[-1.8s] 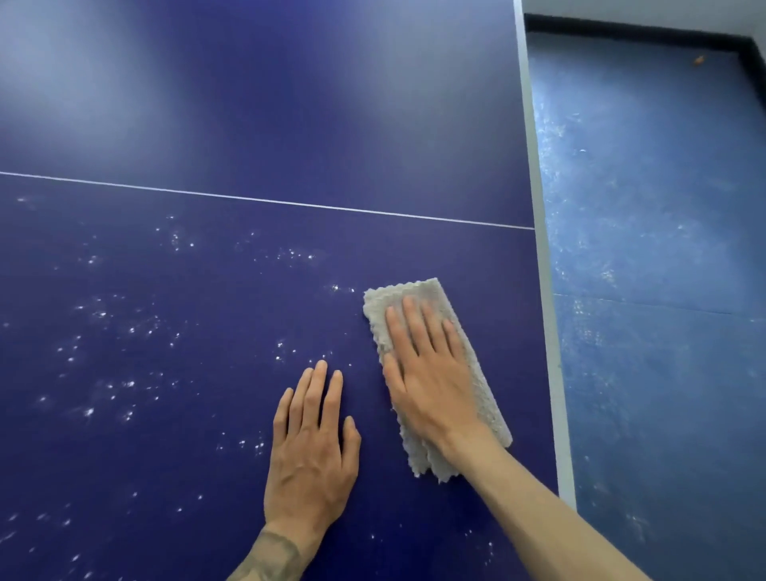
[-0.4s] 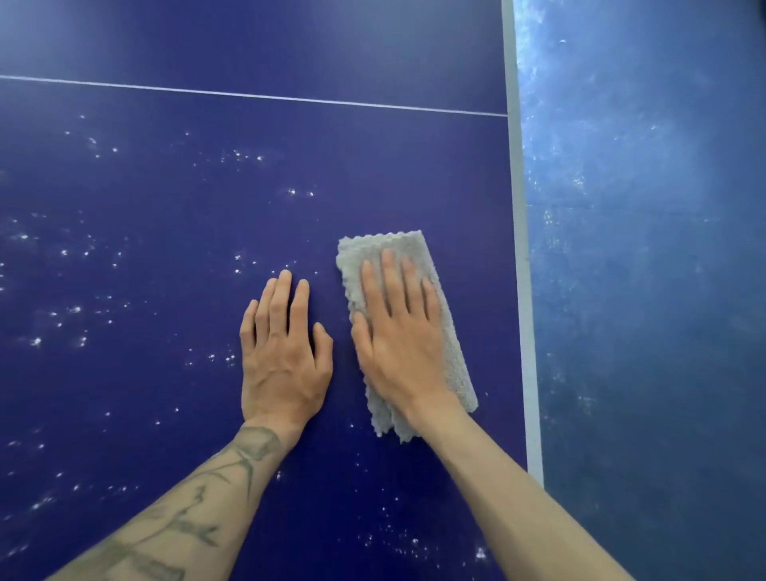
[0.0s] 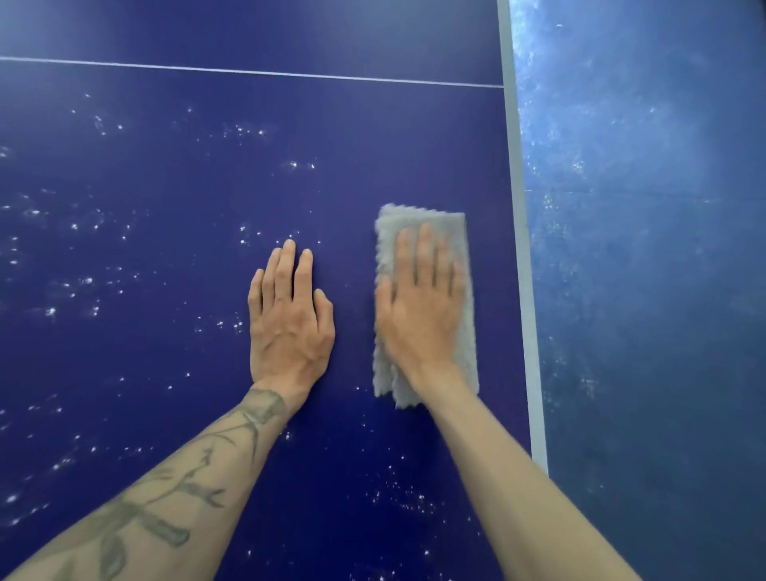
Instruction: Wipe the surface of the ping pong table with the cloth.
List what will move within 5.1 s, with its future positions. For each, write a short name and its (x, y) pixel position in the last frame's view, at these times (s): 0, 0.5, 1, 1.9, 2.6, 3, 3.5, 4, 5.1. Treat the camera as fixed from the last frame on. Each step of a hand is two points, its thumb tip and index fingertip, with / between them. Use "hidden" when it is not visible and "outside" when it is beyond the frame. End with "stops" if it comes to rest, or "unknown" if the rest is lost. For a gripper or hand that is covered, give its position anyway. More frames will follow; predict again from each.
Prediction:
folded gray cloth: (425, 304) (389, 347) (393, 380) (398, 366) (490, 413) (501, 464) (507, 489) (504, 523) (451, 578)
left hand: (310, 290)/(297, 255) (292, 368)/(279, 326) (294, 368)/(280, 325) (294, 368)/(280, 326) (292, 432)/(279, 385) (306, 463)/(293, 413) (303, 464)/(292, 414) (304, 466)/(293, 416) (278, 555)/(271, 499)
right hand: (392, 276)/(414, 230) (351, 322)/(362, 272) (356, 363)/(359, 310) (359, 351)/(360, 300) (457, 382)/(477, 331) (461, 435)/(473, 380) (468, 458)/(482, 403) (467, 488)/(491, 433) (412, 536)/(444, 481)

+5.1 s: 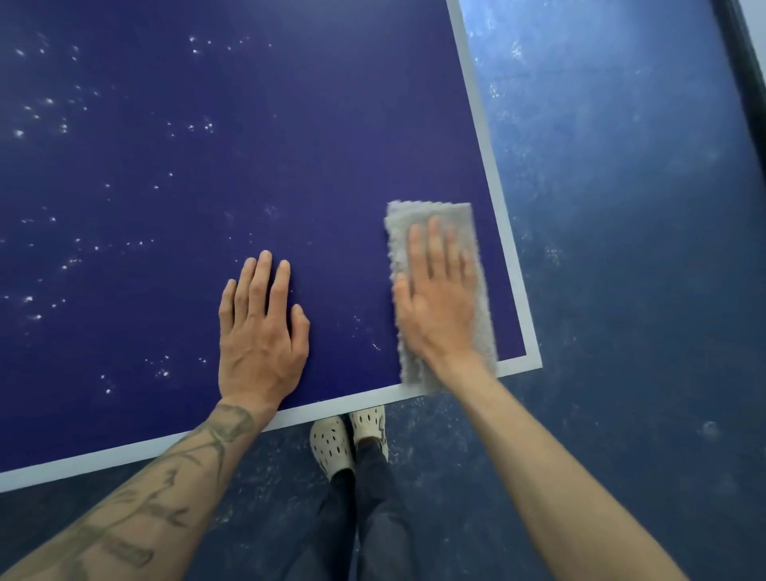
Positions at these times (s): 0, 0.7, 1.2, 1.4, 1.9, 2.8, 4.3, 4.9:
folded gray cloth: (439, 297) (425, 323) (365, 331) (347, 310) (317, 301) (296, 276) (282, 177) (253, 136)
left hand: (289, 303)/(273, 261) (287, 303)/(273, 261) (179, 297)/(168, 255) (121, 283)/(104, 242) (109, 282)/(96, 239) (106, 284)/(95, 238) (96, 251)/(83, 211) (80, 145)/(60, 108)
right hand: (401, 271)/(421, 223) (387, 309)/(396, 259) (328, 318)/(335, 267) (315, 283)/(341, 235) (285, 276)/(313, 229) (264, 253)/(281, 203) (241, 155)/(254, 106) (217, 111)/(239, 64)

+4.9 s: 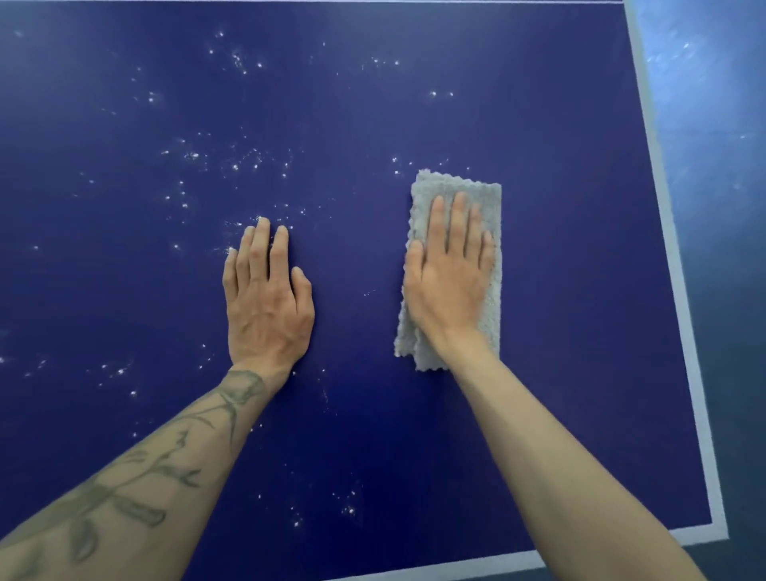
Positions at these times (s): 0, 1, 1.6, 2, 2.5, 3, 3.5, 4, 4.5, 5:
folded gray cloth: (452, 270) (433, 207) (369, 261) (425, 196) (416, 151) (395, 99) (365, 99) (349, 139) (322, 130) (279, 86)
left hand: (288, 269)/(272, 230) (294, 268)/(271, 227) (293, 268)/(269, 226) (293, 268)/(270, 229) (266, 238)/(242, 198) (265, 238)/(242, 197) (264, 239)/(241, 198) (264, 236)/(240, 195) (165, 234)/(139, 196) (168, 235)/(142, 197)
right hand: (421, 243)/(448, 197) (400, 179)/(426, 133) (333, 243)/(342, 191) (391, 172)/(416, 124) (384, 122)/(407, 76) (362, 71)/(385, 26) (327, 71)/(345, 24) (307, 113)/(325, 64) (283, 100)/(309, 55) (235, 59)/(254, 10)

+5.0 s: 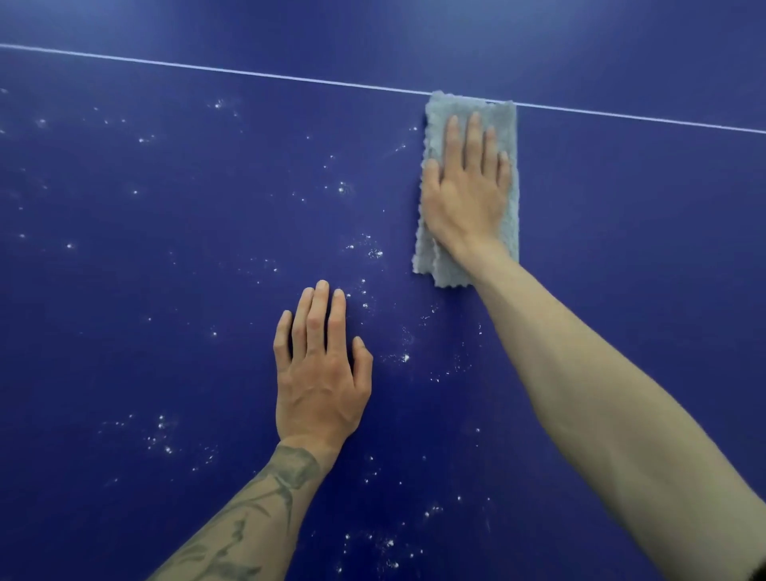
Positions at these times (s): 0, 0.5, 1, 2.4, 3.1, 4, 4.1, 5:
folded gray cloth: (468, 189) (450, 222) (472, 272) (506, 351) (416, 413) (465, 404) (421, 444) (461, 470)
left hand: (347, 336)/(325, 292) (349, 336)/(327, 293) (348, 337)/(326, 292) (333, 357)/(317, 311) (315, 417)/(293, 369) (316, 416)/(294, 369) (316, 417)/(294, 370) (305, 522)/(285, 473)
right hand: (433, 161)/(460, 114) (411, 197)/(426, 147) (435, 244)/(456, 195) (478, 323)/(509, 274) (376, 394)/(385, 338) (429, 371)/(461, 323) (379, 420)/(396, 364) (422, 442)/(450, 388)

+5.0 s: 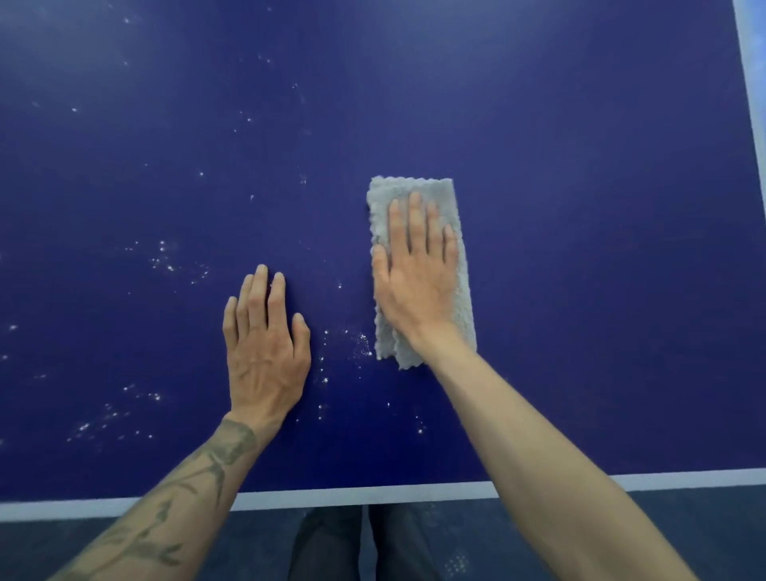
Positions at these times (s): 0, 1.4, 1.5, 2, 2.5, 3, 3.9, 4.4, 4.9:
folded gray cloth: (420, 271) (474, 311) (439, 327) (450, 372) (489, 396) (467, 414) (377, 374) (283, 381) (240, 388)
left hand: (289, 314)/(269, 277) (293, 322)/(272, 283) (294, 323)/(273, 283) (294, 322)/(272, 284) (295, 323)/(273, 283) (295, 322)/(273, 284) (263, 326)/(247, 279) (121, 326)/(110, 282) (119, 324)/(110, 280)
right hand: (383, 245)/(404, 200) (437, 287)/(454, 240) (400, 310)/(411, 260) (411, 354)/(420, 304) (451, 383)/(455, 333) (431, 398)/(438, 348) (344, 344)/(375, 299) (254, 346)/(288, 304) (212, 356)/(243, 311)

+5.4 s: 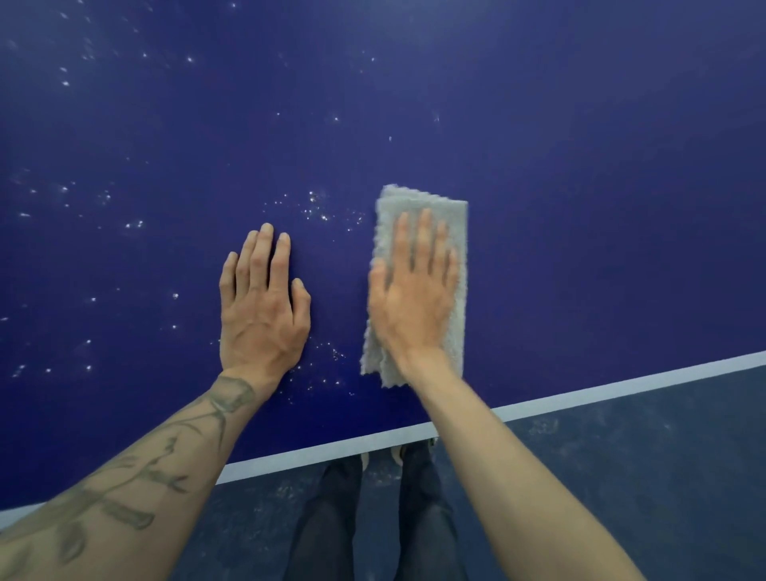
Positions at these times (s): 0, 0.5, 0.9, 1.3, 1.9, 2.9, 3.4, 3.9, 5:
folded gray cloth: (418, 285) (420, 258) (454, 239) (465, 256) (461, 166) (453, 115) (448, 81) (425, 44) (375, 6)
left hand: (289, 278)/(273, 233) (289, 278)/(274, 234) (290, 278)/(274, 234) (288, 275)/(274, 234) (294, 157)/(272, 120) (288, 158)/(269, 118) (274, 120)/(242, 82) (264, 111)/(232, 73) (264, 113)/(232, 74)
right hand: (386, 261)/(414, 215) (388, 231)/(417, 185) (423, 213)/(450, 167) (425, 235)/(439, 188) (430, 140)/(453, 93) (421, 92)/(442, 46) (416, 54)/(439, 7) (388, 20)/outside outside

